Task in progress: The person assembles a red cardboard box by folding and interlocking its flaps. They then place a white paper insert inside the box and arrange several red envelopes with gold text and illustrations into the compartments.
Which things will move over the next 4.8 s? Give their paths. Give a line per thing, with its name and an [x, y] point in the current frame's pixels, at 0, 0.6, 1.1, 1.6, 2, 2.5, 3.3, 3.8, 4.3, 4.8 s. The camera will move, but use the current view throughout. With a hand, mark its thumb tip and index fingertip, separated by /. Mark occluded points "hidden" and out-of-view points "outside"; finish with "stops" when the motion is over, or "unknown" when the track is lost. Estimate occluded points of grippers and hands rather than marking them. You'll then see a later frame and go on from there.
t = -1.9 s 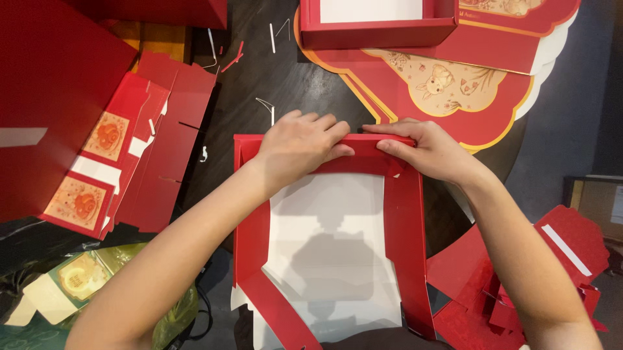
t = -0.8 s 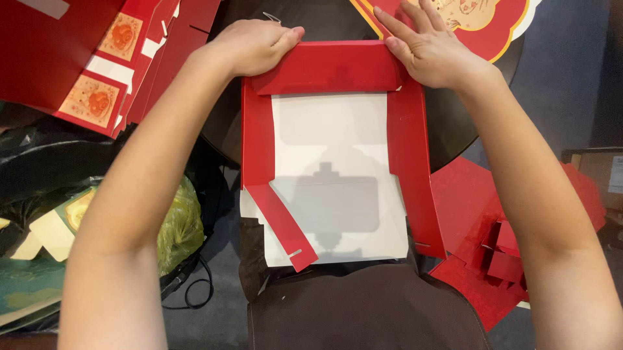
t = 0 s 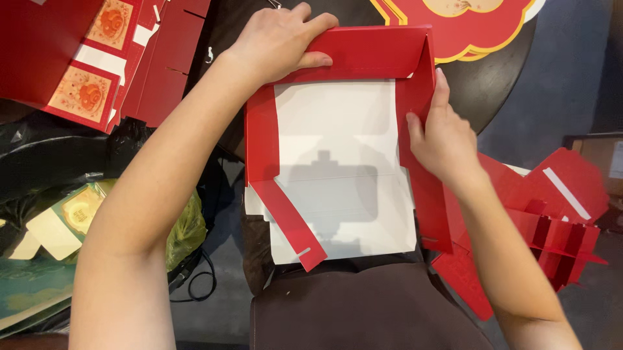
red cardboard box with white interior: [341, 142] [339, 135] [337, 136] [337, 140] [342, 133] [342, 129] [340, 131] stops
right hand: [411, 116]/[445, 68] [413, 118]/[439, 60] [413, 117]/[431, 51] [349, 52]/[342, 26] [349, 45]/[347, 26] [353, 55]/[349, 30] [352, 60]/[344, 26] [355, 61]/[336, 22] [361, 60]/[335, 17] [375, 62]/[334, 21]

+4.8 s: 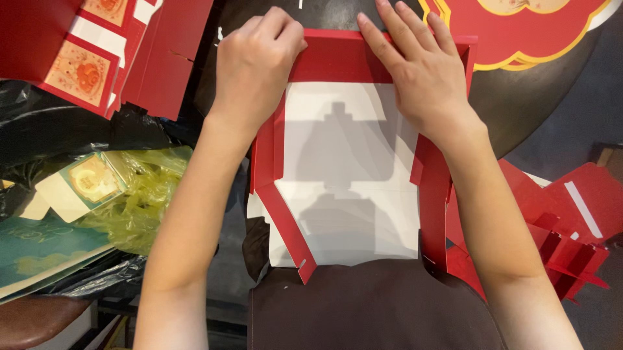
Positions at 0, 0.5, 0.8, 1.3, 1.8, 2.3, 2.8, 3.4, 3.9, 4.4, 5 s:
red cardboard box with white interior: [353, 146] [353, 148] [351, 148] [352, 146] [352, 149] [351, 142] [350, 139] [365, 105] [427, 89] [382, 125] [366, 140]
left hand: [295, 43]/[292, 41] [323, 49]/[317, 18] [312, 68]/[324, 40] [356, 44]/[345, 36] [353, 47]/[363, 35] [300, 60]/[312, 41] [316, 29]/[329, 22] [296, 42]/outside [316, 212]/[312, 180] [356, 235]/[361, 226] [321, 184]/[263, 134]
right hand: [407, 70]/[367, 20] [405, 65]/[367, 25] [390, 69]/[367, 25] [395, 68]/[377, 23] [389, 73]/[388, 37] [415, 63]/[397, 34] [419, 57]/[398, 33] [463, 36]/[453, 11] [531, 133]/[545, 92] [446, 224]/[453, 197] [473, 164]/[483, 130]

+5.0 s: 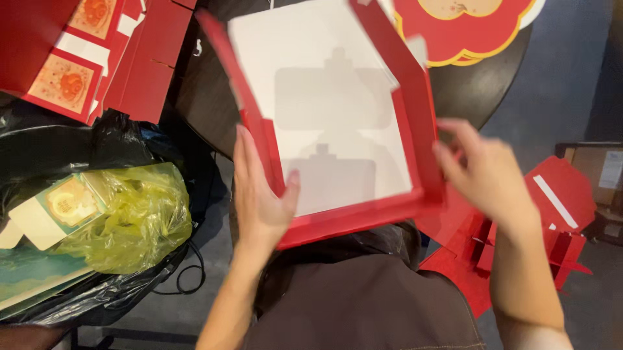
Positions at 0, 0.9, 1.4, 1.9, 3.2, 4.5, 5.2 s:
red cardboard box with white interior: [336, 131] [347, 159] [348, 157] [353, 164] [347, 168] [342, 162] [339, 169]
left hand: [299, 176]/[239, 129] [323, 95]/[326, 85] [326, 104]/[327, 98] [294, 124]/[315, 92] [278, 134]/[281, 103] [279, 131]/[303, 113] [306, 159]/[309, 114]
right hand: [437, 147]/[442, 116] [383, 107]/[374, 81] [379, 110]/[371, 89] [428, 121]/[472, 74] [416, 129]/[418, 117] [413, 132]/[398, 110] [394, 160]/[397, 120]

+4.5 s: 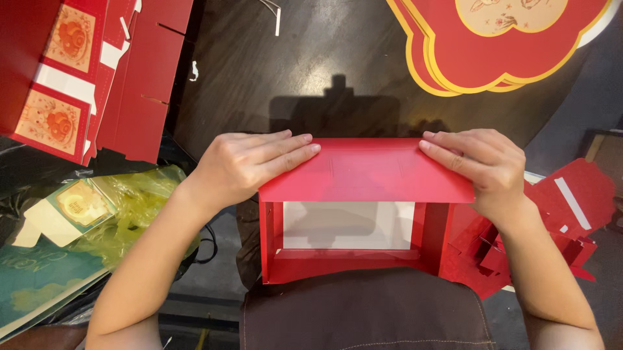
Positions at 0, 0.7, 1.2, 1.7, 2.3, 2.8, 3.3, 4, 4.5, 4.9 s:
red cardboard box with white interior: [355, 212] [351, 220] [353, 220] [351, 219] [351, 215] [346, 204] [382, 142] [387, 147] [382, 146] [375, 143]
left hand: [285, 161]/[313, 144] [315, 194]/[320, 149] [322, 177]/[347, 131] [309, 165]/[336, 138] [305, 151]/[320, 135] [289, 128]/[295, 118] [317, 59]/[326, 17] [334, 212]/[333, 208] stops
right hand: [437, 166]/[424, 142] [413, 197]/[421, 155] [388, 172]/[375, 132] [398, 173]/[377, 134] [418, 161]/[387, 130] [427, 149]/[406, 125] [474, 149]/[477, 92] [362, 242]/[373, 209] [372, 244]/[374, 211] [428, 209]/[421, 192]

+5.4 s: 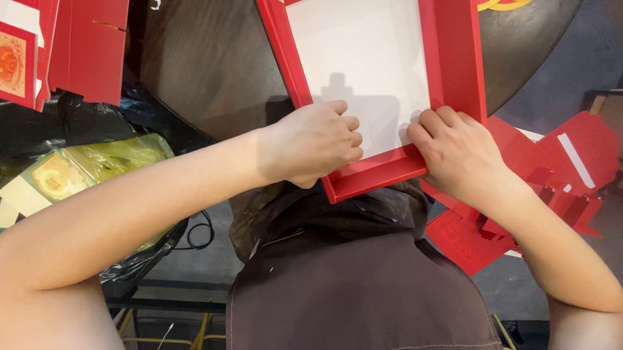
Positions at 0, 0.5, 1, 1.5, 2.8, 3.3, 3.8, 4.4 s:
left hand: [320, 163]/[330, 157] [338, 171]/[329, 174] [334, 171]/[327, 173] [325, 178]/[334, 164] [362, 179]/[359, 163] [364, 186]/[355, 166] [362, 186]/[358, 168] [357, 185]/[362, 169]
right hand: [421, 157]/[417, 135] [362, 204]/[355, 167] [365, 202]/[346, 174] [389, 189]/[383, 151] [397, 168]/[379, 147] [399, 172]/[378, 146] [395, 168]/[377, 145] [393, 169]/[374, 148]

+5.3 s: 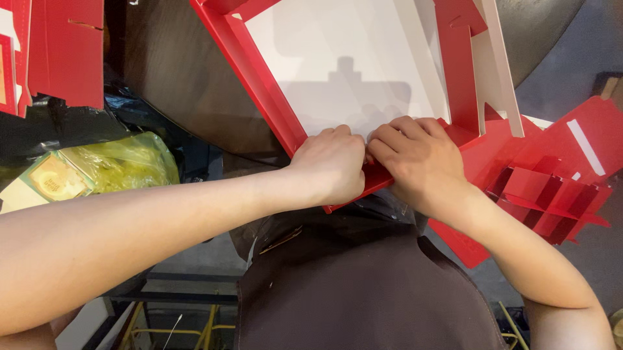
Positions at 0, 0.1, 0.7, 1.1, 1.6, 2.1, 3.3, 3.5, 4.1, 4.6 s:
red cardboard box with white interior: [354, 78] [352, 77] [351, 73] [362, 70] [364, 70] [370, 71] [386, 67] stops
left hand: [352, 174]/[354, 167] [352, 176]/[354, 168] [316, 216]/[337, 166] [320, 193]/[322, 162] [319, 192]/[314, 172] [290, 92]/[278, 51] [294, 151]/[282, 71] [281, 139]/[274, 62] [285, 125]/[273, 60] [287, 160]/[286, 107]
right hand: [381, 170]/[372, 150] [370, 188]/[370, 153] [379, 180]/[367, 159] [342, 205]/[352, 161] [345, 199]/[345, 170] [396, 198]/[369, 182] [357, 205]/[389, 164] [356, 202]/[389, 163] stops

